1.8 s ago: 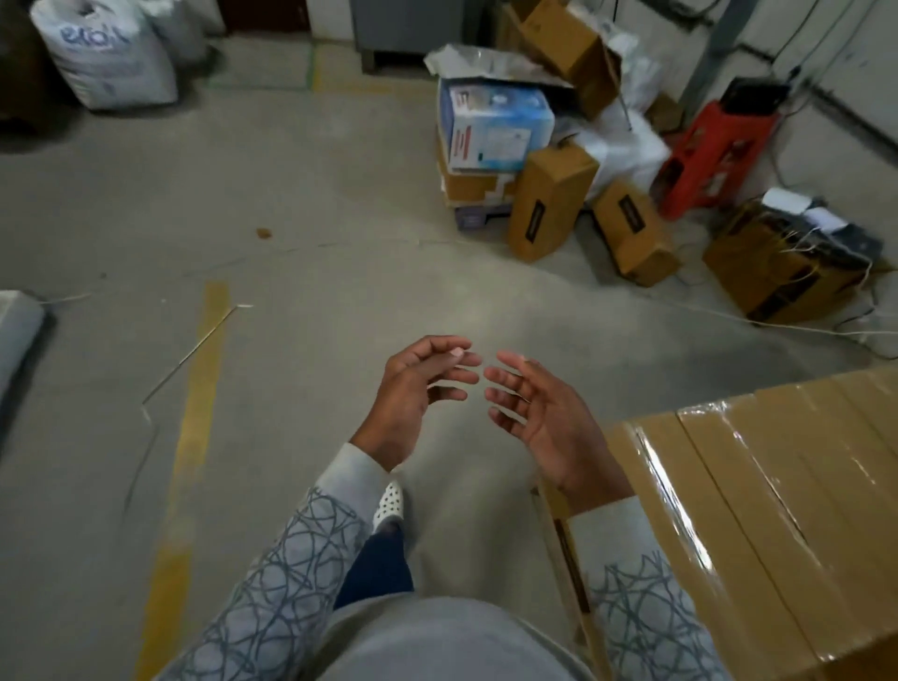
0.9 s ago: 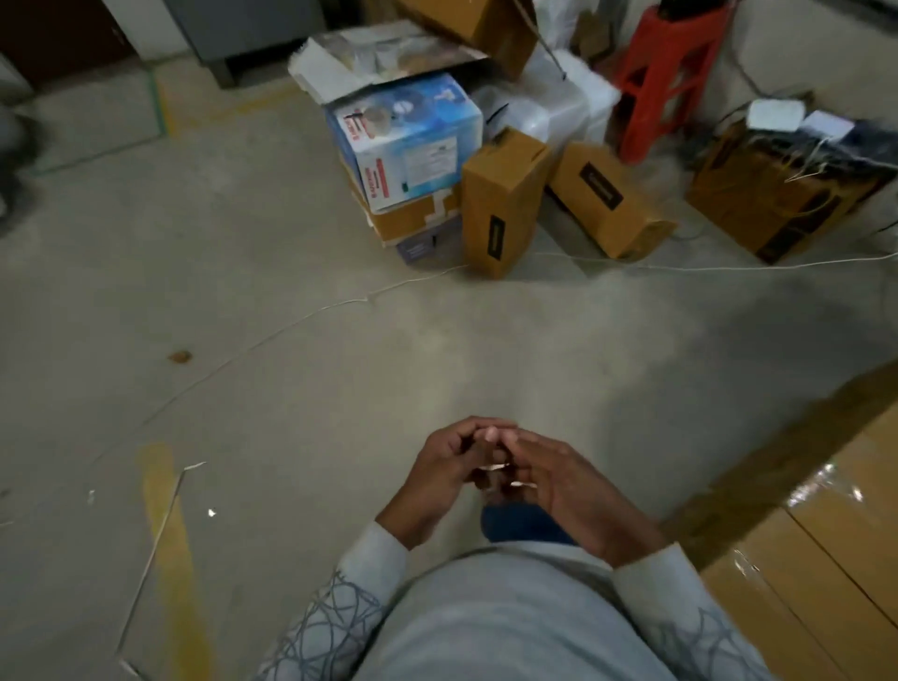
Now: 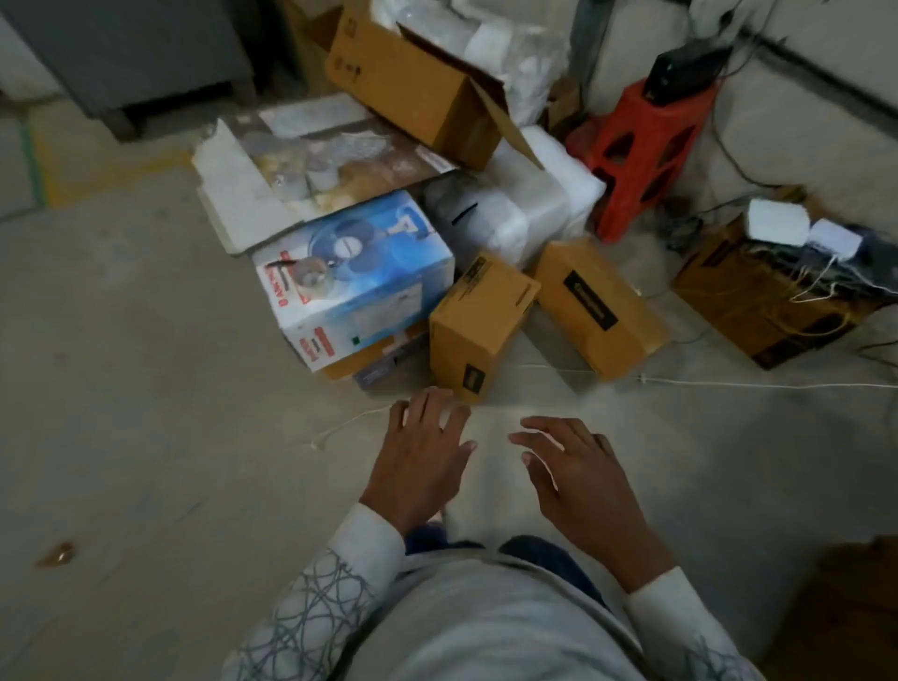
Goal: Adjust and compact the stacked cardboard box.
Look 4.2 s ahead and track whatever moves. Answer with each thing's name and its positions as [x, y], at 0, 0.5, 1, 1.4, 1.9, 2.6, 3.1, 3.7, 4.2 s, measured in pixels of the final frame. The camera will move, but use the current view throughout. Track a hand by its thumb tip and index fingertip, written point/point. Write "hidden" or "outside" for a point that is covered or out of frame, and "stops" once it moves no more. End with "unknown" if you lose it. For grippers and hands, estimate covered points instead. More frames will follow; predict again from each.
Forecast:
taped brown Crompton cardboard box: [480, 323] [480, 323] [480, 323] [493, 332] [525, 360] [551, 413] [545, 396] [518, 524] outside
left hand: [470, 440]/[459, 413] [484, 295]/[490, 303] [449, 253]/[451, 259] [446, 292]/[439, 308] [499, 344]/[485, 361] [557, 443]/[552, 460] [544, 392]/[519, 411] [568, 555]/[516, 617] outside
right hand: [532, 456]/[515, 439] [509, 292]/[500, 292] [477, 236]/[471, 236] [470, 271]/[472, 271] [533, 306]/[534, 300] [594, 404]/[600, 393] [575, 379]/[579, 380] [580, 451]/[570, 459] outside

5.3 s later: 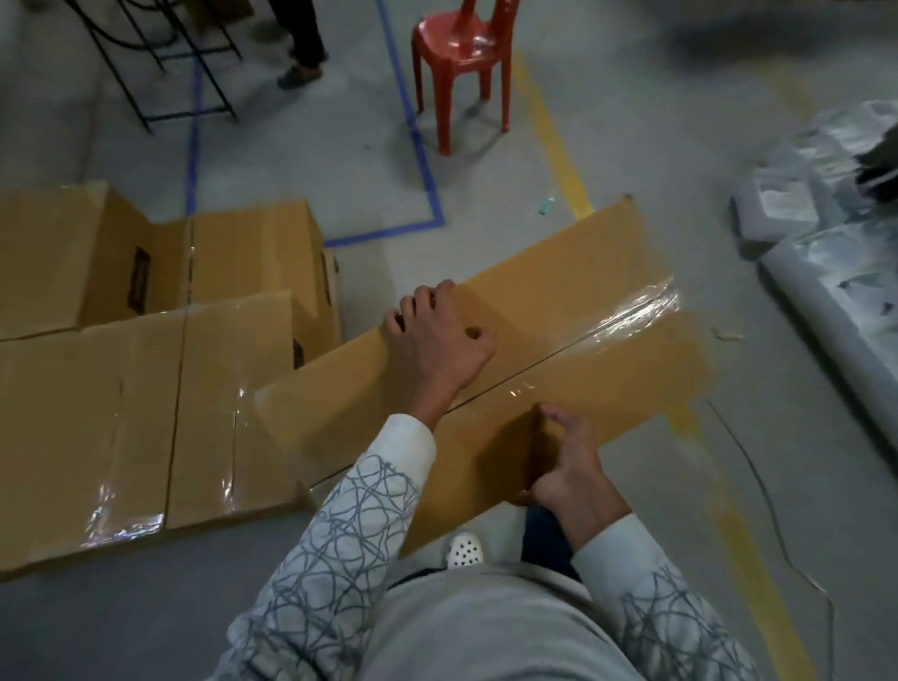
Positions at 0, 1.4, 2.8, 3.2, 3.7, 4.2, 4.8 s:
taped brown Crompton cardboard box: [484, 386] [244, 14] [107, 120] [139, 182] [142, 208] [149, 219] [141, 223]
left hand: [481, 324]/[450, 286] outside [127, 113]/[148, 128] [165, 177]/[184, 185] [170, 206]/[190, 220] [168, 184]/[198, 201] [173, 189]/[195, 208]
right hand: [530, 405]/[523, 424] outside/[279, 13] [58, 140]/[45, 157] [107, 198]/[89, 215] [117, 211]/[101, 226] [139, 163]/[125, 168] [129, 176]/[119, 183]

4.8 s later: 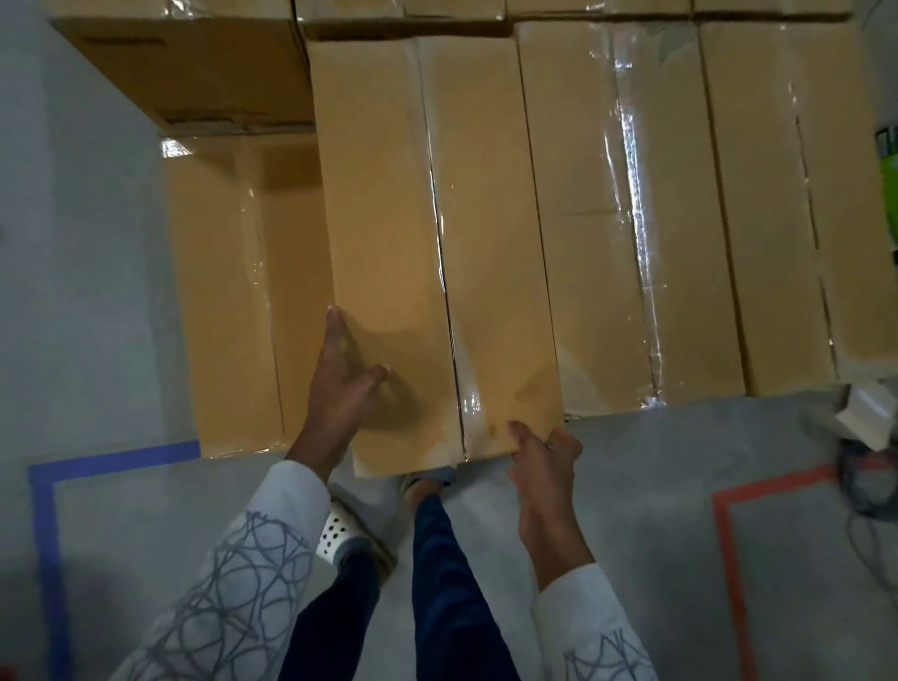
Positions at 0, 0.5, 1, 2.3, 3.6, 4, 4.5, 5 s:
taped brown Crompton cardboard box: [439, 256] [440, 244] [435, 242] [432, 253] [430, 238] [428, 230] [434, 251] [434, 251]
left hand: [389, 367]/[328, 306] [387, 341]/[324, 283] [381, 326]/[321, 287] [358, 289]/[314, 244] [370, 295]/[315, 245] [419, 390]/[385, 335] [501, 541]/[507, 494] [553, 432]/[539, 365]
right hand: [511, 420]/[548, 423] [503, 405]/[549, 405] [508, 386]/[524, 369] [478, 264]/[515, 216] [434, 435]/[413, 325] [426, 420]/[438, 341] [536, 529]/[565, 466] [625, 441]/[617, 364]

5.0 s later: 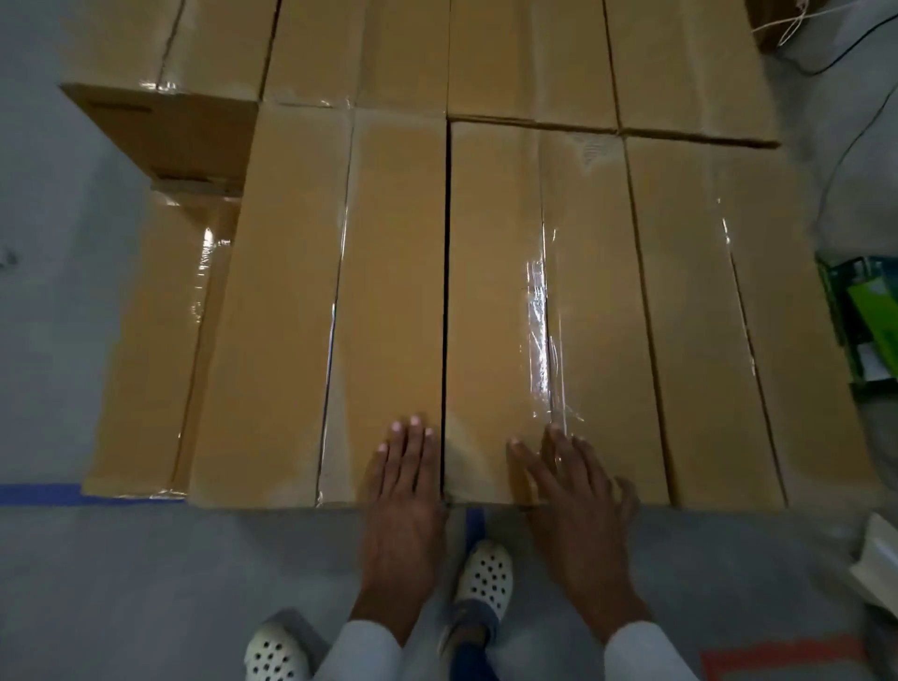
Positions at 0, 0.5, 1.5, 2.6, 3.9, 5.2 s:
taped brown Crompton cardboard box: [334, 302] [328, 302] [328, 301] [344, 274] stops
left hand: [438, 516]/[424, 431] [444, 535]/[422, 440] [434, 536]/[423, 450] [685, 550]/[684, 471] [657, 521]/[659, 451] unknown
right hand: [525, 542]/[518, 445] [539, 529]/[508, 434] [496, 505]/[503, 435] [740, 476]/[802, 488] [667, 503]/[733, 489] unknown

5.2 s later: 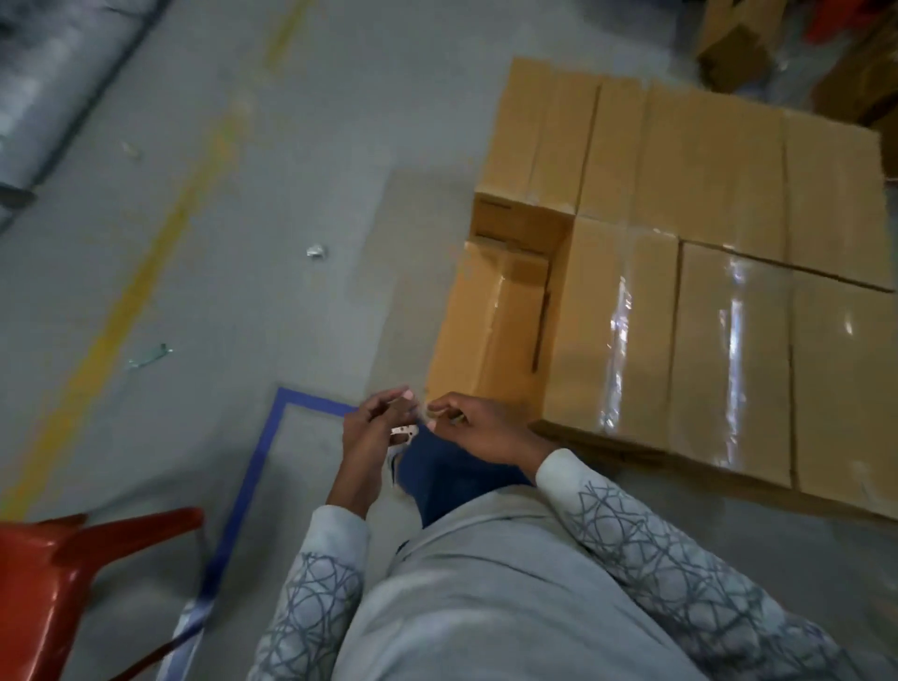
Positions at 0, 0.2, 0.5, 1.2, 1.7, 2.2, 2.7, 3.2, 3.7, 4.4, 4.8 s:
taped brown Crompton cardboard box: [739, 42] [739, 42] [739, 42] [739, 42] [739, 42] [739, 42] [739, 42] [739, 42] [739, 42] [734, 31] outside
left hand: [412, 399]/[411, 394] [325, 311]/[326, 305] [247, 195]/[251, 198] outside outside outside outside outside outside outside outside
right hand: [427, 420]/[428, 409] [344, 323]/[346, 316] [275, 182]/[275, 185] outside outside outside outside outside outside [784, 21]/[774, 39] outside

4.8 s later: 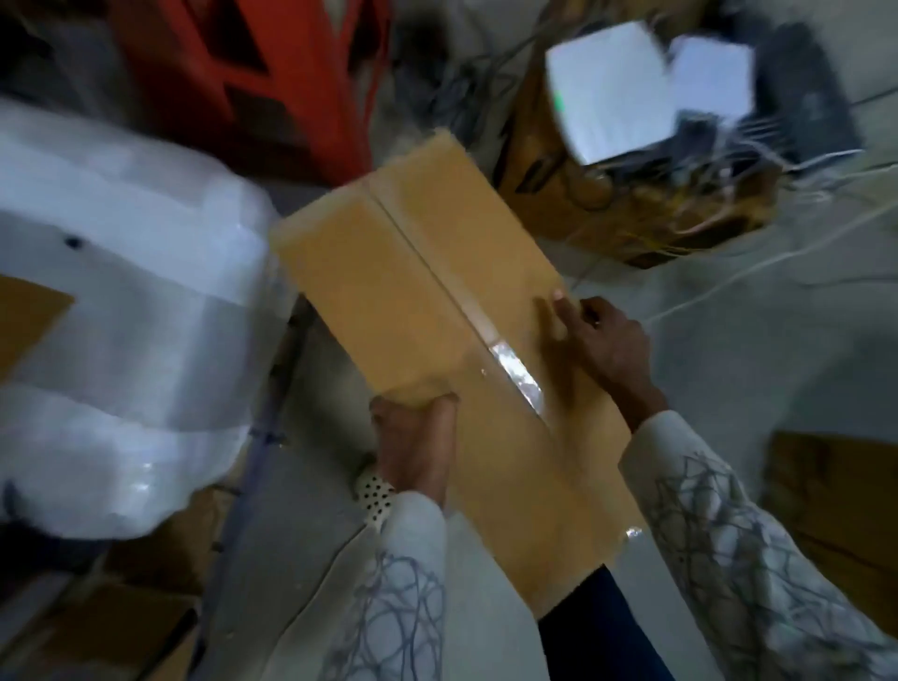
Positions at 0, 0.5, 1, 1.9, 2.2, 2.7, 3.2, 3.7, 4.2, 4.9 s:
taped brown Crompton cardboard box: [477, 358] outside outside outside outside outside outside outside outside outside
right hand: [559, 288]/[570, 318] outside outside unknown

